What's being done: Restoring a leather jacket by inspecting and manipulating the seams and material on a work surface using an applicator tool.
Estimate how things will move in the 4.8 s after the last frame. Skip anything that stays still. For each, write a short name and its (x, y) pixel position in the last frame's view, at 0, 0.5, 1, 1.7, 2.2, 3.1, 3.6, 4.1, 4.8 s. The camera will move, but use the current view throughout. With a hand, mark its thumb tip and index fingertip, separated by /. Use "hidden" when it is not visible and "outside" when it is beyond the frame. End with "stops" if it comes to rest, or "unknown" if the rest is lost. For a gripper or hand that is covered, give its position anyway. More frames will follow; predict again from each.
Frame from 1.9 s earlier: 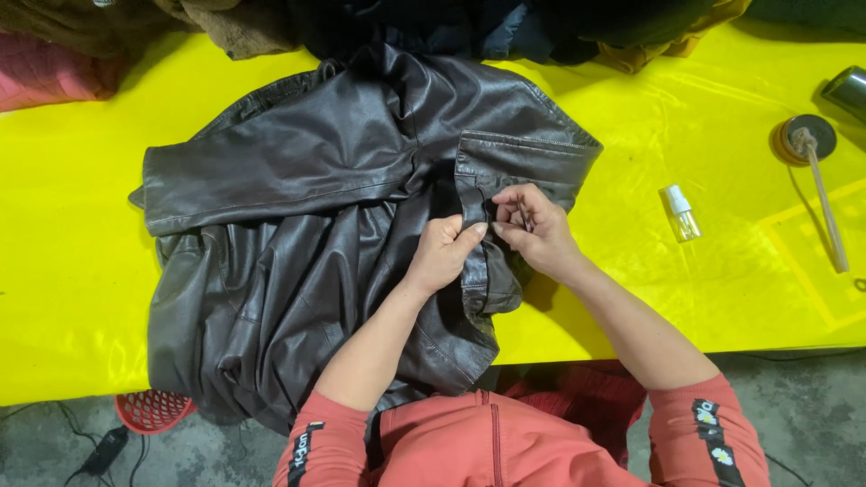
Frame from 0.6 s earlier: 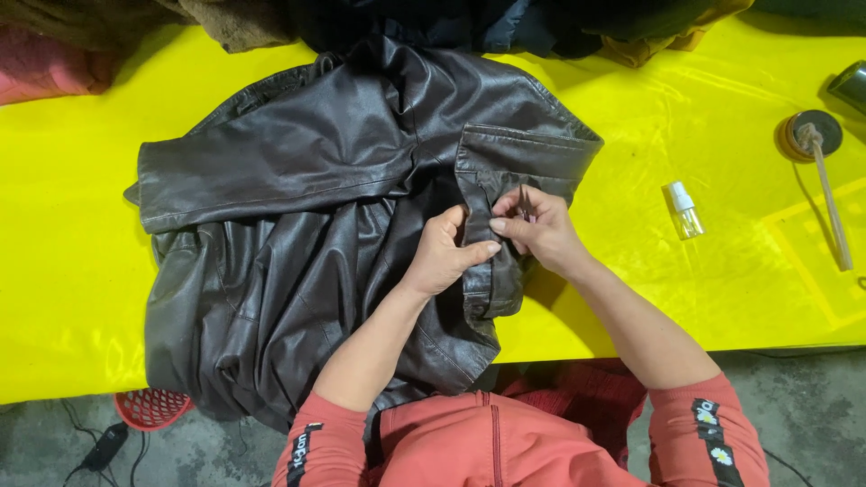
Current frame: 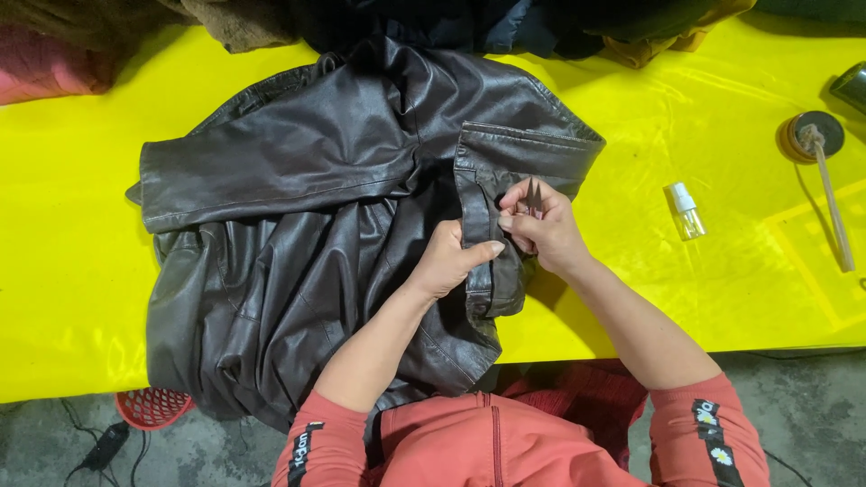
thread snips: (534, 203) (529, 207) (525, 213) (536, 200) (537, 200) (523, 222) (500, 243) (490, 237) (508, 237)
left hand: (507, 244)/(508, 229) (510, 251)/(506, 232) (488, 229)/(490, 224) (475, 219)/(483, 222) (496, 235)/(489, 201) (494, 246)/(495, 212) (494, 251)/(492, 206) (490, 256)/(491, 202) (494, 258)/(492, 200)
right hand: (503, 221)/(507, 203) (500, 231)/(500, 198) (493, 224)/(502, 196) (502, 213)/(508, 203) (503, 216)/(511, 201) (503, 237)/(507, 198) (499, 253)/(476, 227) (490, 250)/(485, 230) (496, 250)/(495, 217)

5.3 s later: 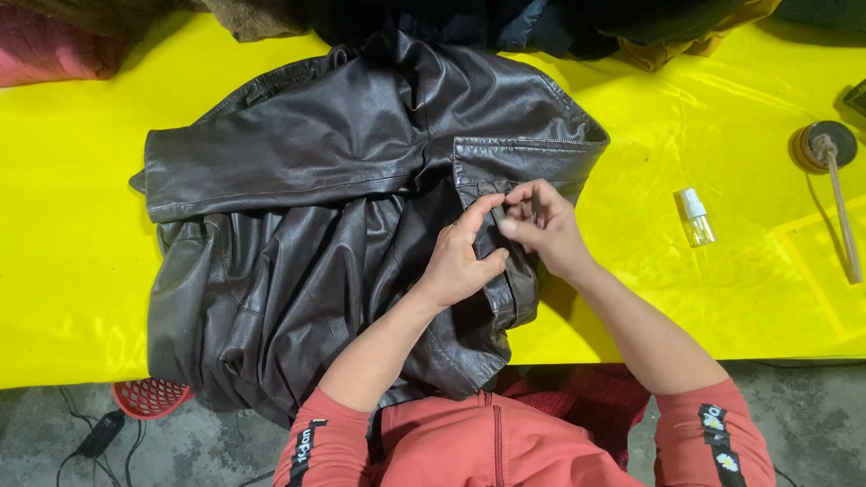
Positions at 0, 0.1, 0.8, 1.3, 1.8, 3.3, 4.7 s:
thread snips: (532, 212) (528, 213) (545, 183) (556, 165) (594, 175) (737, 193) (737, 193)
long-handled applicator brush: (839, 207) (839, 207) (839, 207) (839, 207) (839, 207) (825, 150) (545, 230)
left hand: (506, 255)/(503, 193) (507, 255)/(504, 193) (499, 226)/(486, 170) (513, 242)/(486, 163) (489, 241)/(500, 193) (485, 236)/(494, 188) (428, 161)/(483, 162)
right hand: (504, 226)/(512, 199) (499, 226)/(510, 197) (496, 212)/(507, 179) (533, 166)/(548, 134) (576, 148)/(561, 132) (823, 145)/(837, 130) (501, 228)/(479, 217)

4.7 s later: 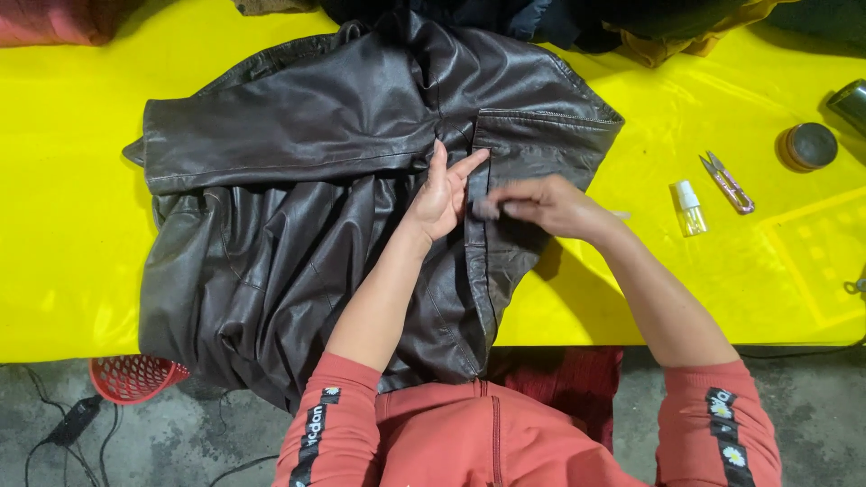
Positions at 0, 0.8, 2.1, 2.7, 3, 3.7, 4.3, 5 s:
long-handled applicator brush: (552, 211) (556, 216) (561, 226) (558, 215) (560, 207) (554, 236) (560, 205) (557, 222)
left hand: (435, 143)/(488, 148) (473, 174)/(464, 141) (468, 180)/(463, 139) (468, 178)/(461, 133) (473, 177)/(465, 129) (472, 177)/(462, 131) (470, 179)/(464, 142) (471, 177)/(468, 142)
right hand: (507, 210)/(486, 199) (507, 224)/(484, 219) (514, 238)/(493, 235) (509, 215)/(489, 202) (516, 193)/(492, 169) (502, 247)/(478, 248) (508, 200)/(486, 187) (503, 231)/(479, 224)

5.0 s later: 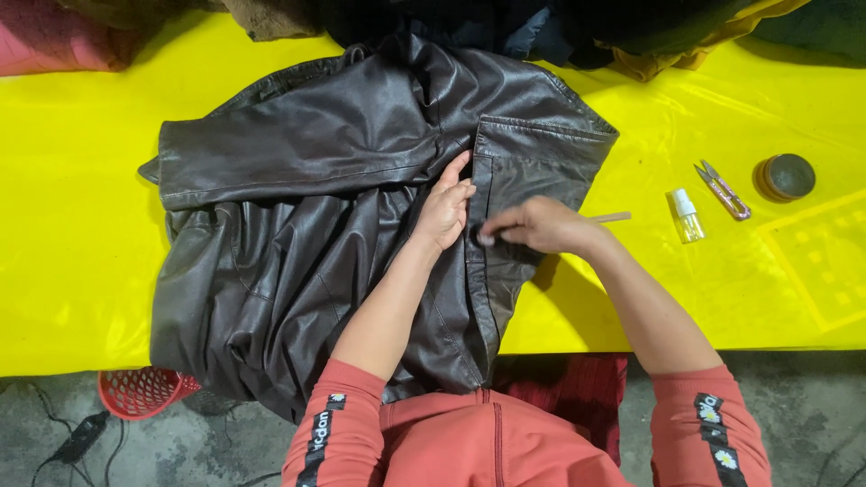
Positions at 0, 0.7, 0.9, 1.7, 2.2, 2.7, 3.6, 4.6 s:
long-handled applicator brush: (553, 227) (555, 157) (550, 210) (545, 231) (552, 215) (824, 222) (637, 202) (558, 191)
left hand: (471, 187)/(468, 154) (498, 222)/(480, 166) (500, 208)/(487, 171) (477, 193)/(484, 174) (470, 186)/(472, 180) (471, 186)/(470, 180) (473, 180)/(475, 180) (480, 197)/(483, 163)
right hand: (503, 238)/(479, 232) (534, 148)/(530, 129) (513, 212)/(497, 202) (494, 250)/(478, 250) (500, 219)/(487, 213) (803, 179)/(793, 159) (593, 184)/(572, 160) (507, 191)/(492, 175)

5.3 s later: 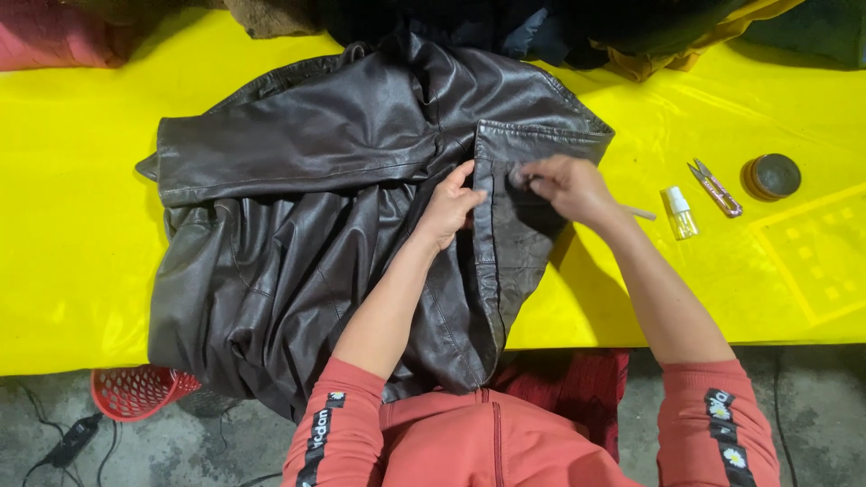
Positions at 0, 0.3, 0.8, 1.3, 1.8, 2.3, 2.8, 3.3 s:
long-handled applicator brush: (580, 195) (575, 236) (570, 235) (556, 230) (567, 174) (543, 169) (566, 214) (584, 250)
left hand: (484, 196)/(477, 163) (479, 194)/(470, 154) (479, 191)/(468, 151) (478, 191)/(467, 150) (485, 197)/(465, 147) (485, 203)/(460, 138) stops
right hand: (531, 187)/(519, 169) (525, 254)/(508, 248) (518, 237)/(503, 229) (501, 235)/(486, 222) (521, 152)/(516, 137) (495, 153)/(485, 138) (514, 212)/(496, 202) (533, 268)/(518, 266)

